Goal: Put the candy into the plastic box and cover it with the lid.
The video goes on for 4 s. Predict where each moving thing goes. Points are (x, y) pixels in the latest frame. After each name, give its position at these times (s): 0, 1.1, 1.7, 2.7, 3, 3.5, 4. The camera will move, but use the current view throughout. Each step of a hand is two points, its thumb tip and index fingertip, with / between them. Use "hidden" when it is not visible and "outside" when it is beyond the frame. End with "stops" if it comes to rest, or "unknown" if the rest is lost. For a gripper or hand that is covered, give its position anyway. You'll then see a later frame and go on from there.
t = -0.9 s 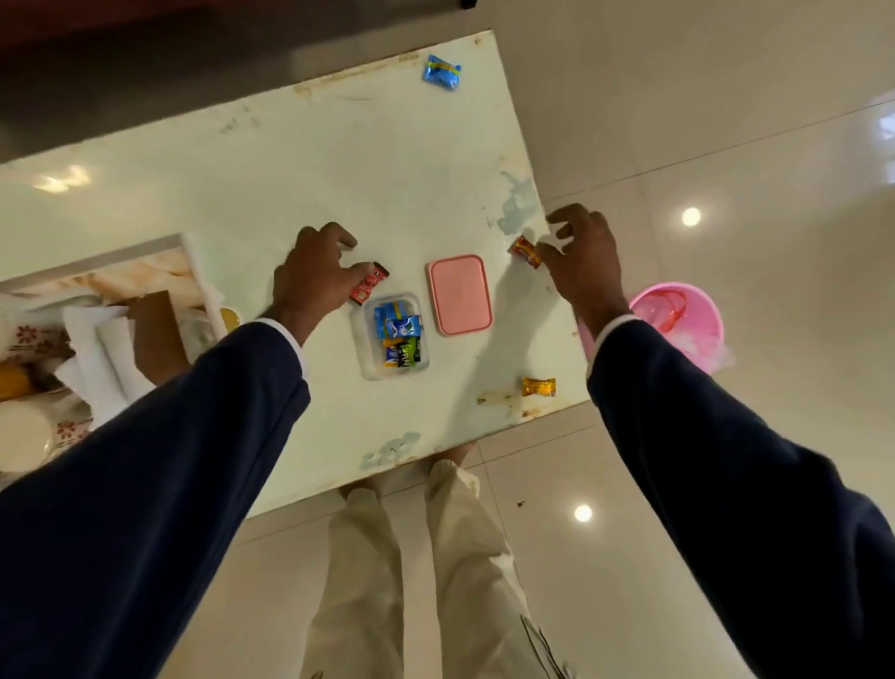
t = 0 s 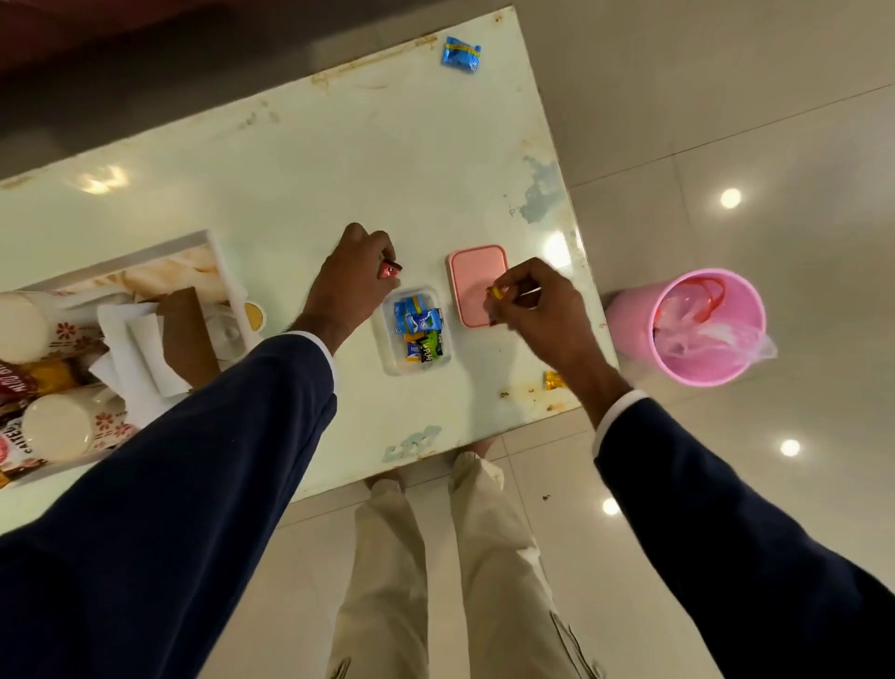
red wrapped candy: (389, 270) (421, 370) (413, 355) stops
brown and orange wrapped candy: (503, 294) hidden (535, 217) (529, 233) (468, 331) (435, 335) (435, 335)
gold wrapped candy: (554, 379) (565, 384) (548, 193) (539, 242) (465, 346) hidden hidden
blue wrapped candy: (461, 55) (461, 55) (474, 39) (419, 315) (405, 314) stops
left hand: (394, 278)/(387, 261) (414, 324)/(425, 316) (446, 90)/(460, 41) (411, 317)/(411, 307) (379, 328)/(368, 300) (415, 364)/(374, 302) (402, 352)/(378, 299)
right hand: (489, 305)/(501, 291) (551, 391)/(557, 366) (547, 209)/(533, 204) (535, 230)/(530, 227) (469, 338)/(470, 323) (451, 345)/(454, 334) (444, 311)/(508, 274)

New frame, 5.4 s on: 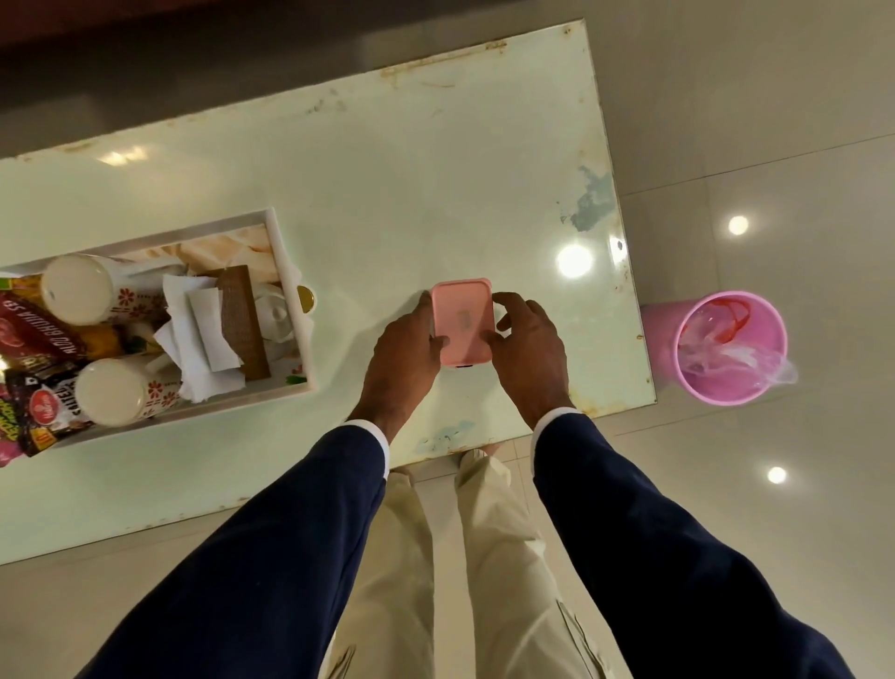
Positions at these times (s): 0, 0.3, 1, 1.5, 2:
pink lid: (463, 322) (466, 325) (465, 324) (466, 326) (389, 317)
clear plastic box: (463, 329) (465, 329) (465, 329) (466, 330) (391, 321)
left hand: (441, 335)/(432, 292) (445, 345)/(423, 272) (448, 365)/(437, 274) (442, 314)/(433, 300) (362, 309)/(349, 301)
right hand: (491, 327)/(496, 296) (500, 346)/(494, 279) (500, 351)/(487, 274) (485, 310)/(487, 284) (411, 301)/(414, 287)

